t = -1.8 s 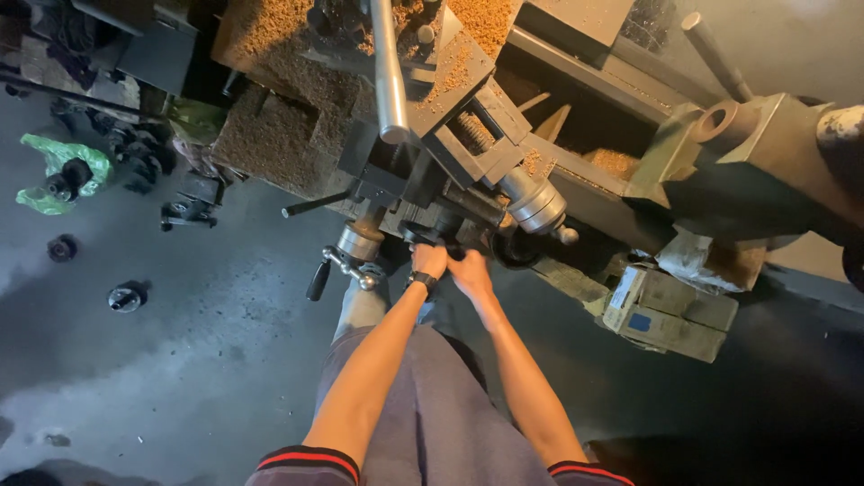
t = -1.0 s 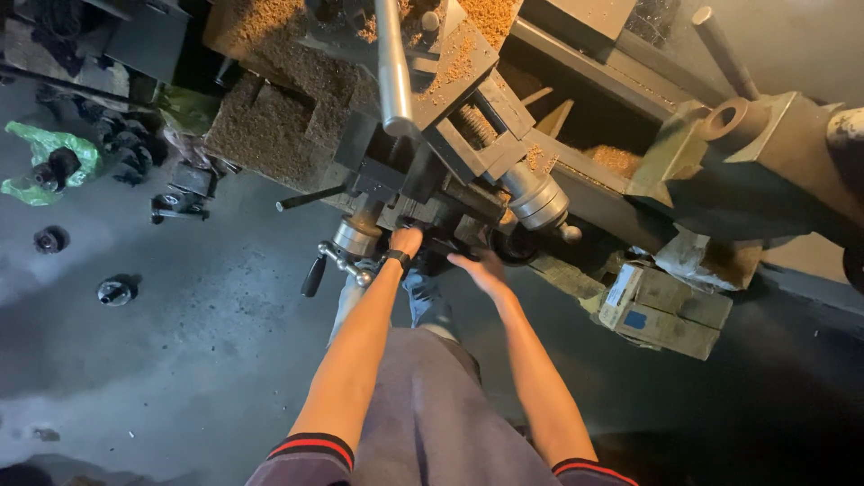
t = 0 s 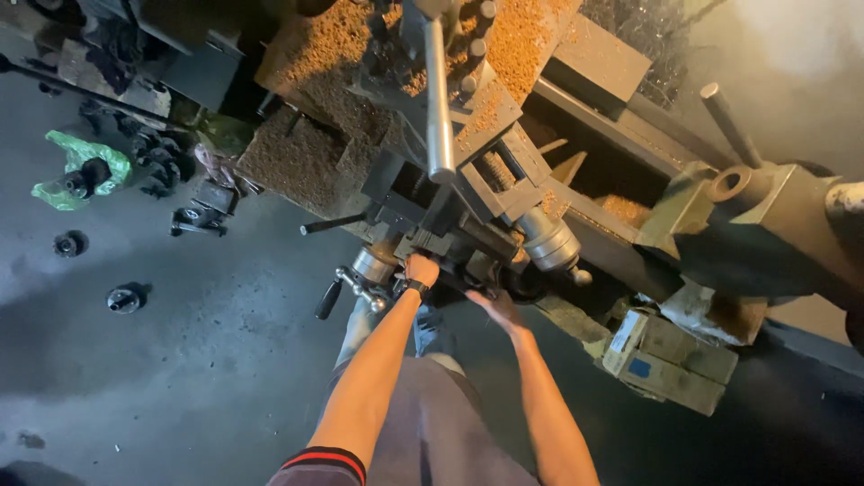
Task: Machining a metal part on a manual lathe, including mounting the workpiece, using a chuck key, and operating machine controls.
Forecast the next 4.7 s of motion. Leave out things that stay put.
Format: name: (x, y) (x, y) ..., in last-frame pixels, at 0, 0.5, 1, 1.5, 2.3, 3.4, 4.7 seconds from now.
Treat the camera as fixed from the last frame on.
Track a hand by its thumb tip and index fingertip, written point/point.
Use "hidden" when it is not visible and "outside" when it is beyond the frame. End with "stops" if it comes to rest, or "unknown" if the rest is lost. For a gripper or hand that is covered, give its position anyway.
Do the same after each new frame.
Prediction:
left hand: (434, 254)/(427, 258) (449, 265)/(441, 268) (449, 264)/(440, 265) (446, 259)/(436, 257) (445, 257)/(426, 249) (430, 287)/(432, 280) (386, 289)/(365, 267)
right hand: (469, 294)/(475, 288) (459, 284)/(474, 277) (462, 290)/(473, 283) (466, 290)/(476, 286) (478, 292)/(496, 281) (452, 277)/(476, 285) (442, 265)/(453, 273)

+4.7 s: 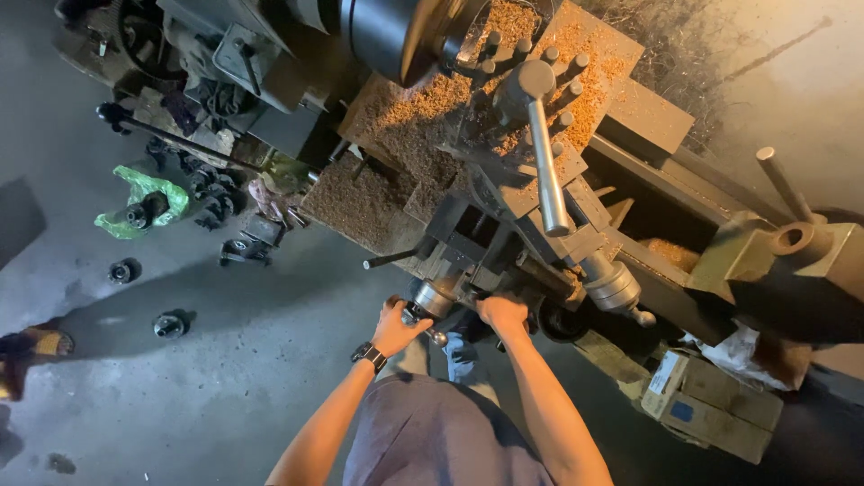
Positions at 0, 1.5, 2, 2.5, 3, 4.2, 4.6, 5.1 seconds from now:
left hand: (429, 324)/(406, 302) (499, 319)/(500, 300) (496, 319)/(487, 310) (496, 318)/(492, 310) (500, 321)/(493, 310) (505, 326)/(493, 321) (493, 318)/(475, 314) (499, 317)/(484, 308)
right hand: (479, 301)/(488, 309) (518, 308)/(517, 298) (515, 317)/(519, 300) (498, 303)/(490, 304) (507, 312)/(503, 309) (500, 306)/(495, 304) (508, 315)/(508, 307) (510, 313)/(506, 310)

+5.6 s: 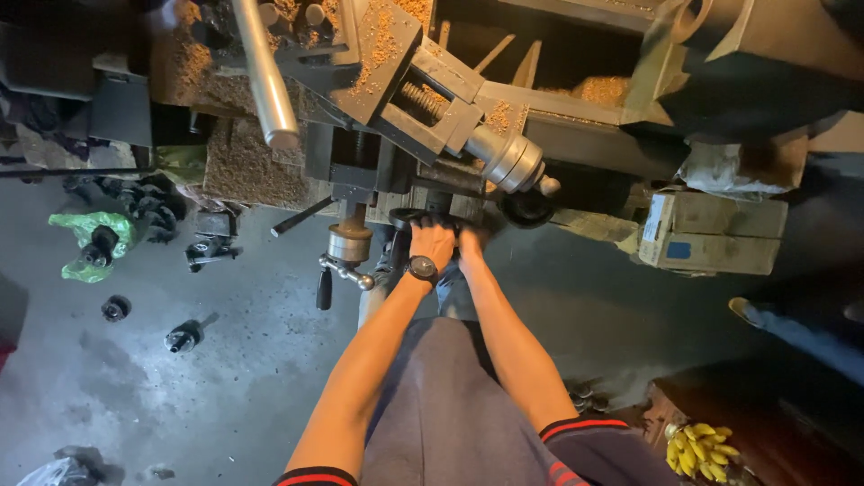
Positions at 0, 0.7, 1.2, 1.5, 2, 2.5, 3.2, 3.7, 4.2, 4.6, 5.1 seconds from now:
black carriage handwheel: (431, 221) (434, 223) (430, 223) (428, 223) (441, 236) stops
left hand: (448, 236)/(444, 234) (449, 241)/(436, 228) (449, 243)/(438, 243) (445, 238)/(441, 235) (441, 250)/(423, 245) (450, 244)/(434, 243) (454, 244)/(448, 238) (440, 248)/(426, 238) (448, 252)/(428, 250) (451, 249)/(438, 244) (457, 249)/(452, 242)
right hand: (464, 219)/(462, 221) (482, 221)/(470, 218) (470, 220)/(477, 214) (471, 231)/(468, 224) (480, 237)/(476, 228) (481, 216)/(472, 216) (468, 223)/(463, 220) (479, 224)/(472, 208) (482, 218)/(467, 223) (479, 226)/(476, 216) (466, 226)/(467, 214)

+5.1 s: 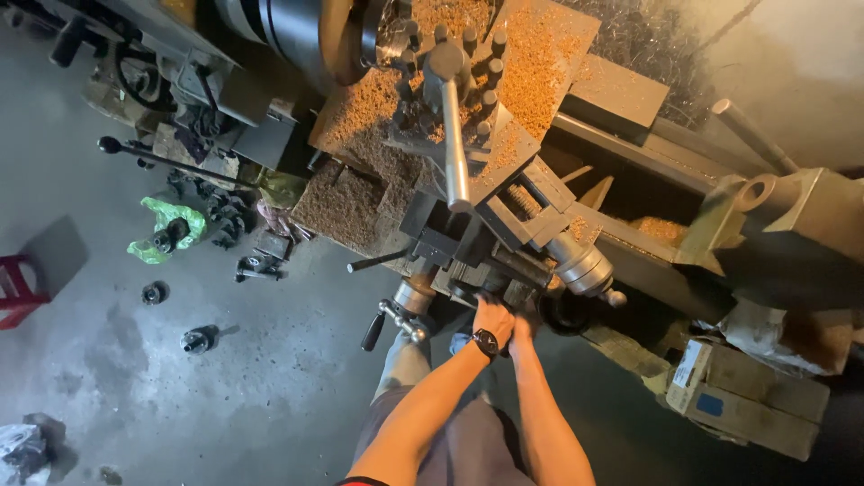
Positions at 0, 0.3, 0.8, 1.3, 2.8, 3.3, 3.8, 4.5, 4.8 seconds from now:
black carriage handwheel: (487, 302) (492, 303) (492, 303) (496, 303) (491, 310) (493, 308) (464, 296) (490, 317) (526, 328)
left hand: (505, 322)/(500, 314) (502, 322)/(498, 314) (397, 306)/(378, 287) (414, 330)/(390, 291) (416, 328)/(384, 295) (408, 317)/(380, 295) (418, 344)/(420, 333) (454, 370)/(459, 358) (358, 266)/(359, 259)
right hand: (515, 303)/(517, 293) (520, 307)/(525, 291) (535, 298)/(532, 291) (508, 316)/(513, 303) (528, 317)/(518, 309) (538, 319)/(533, 314) (466, 338)/(456, 351) (494, 362)/(483, 364) (471, 333)/(479, 339)

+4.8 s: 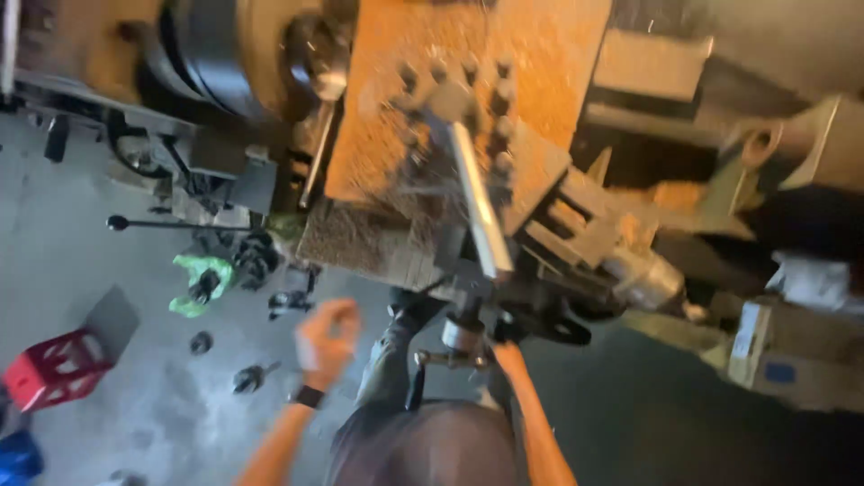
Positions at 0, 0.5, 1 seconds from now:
black carriage handwheel: (543, 319) (487, 306) (487, 306)
short black switch lever: (177, 158) (113, 165) (8, 190)
left hand: (351, 312)/(351, 305) (155, 173)/(129, 156) (219, 407)/(233, 388)
right hand: (489, 336)/(498, 338) (537, 363)/(537, 354) (239, 415)/(205, 389)

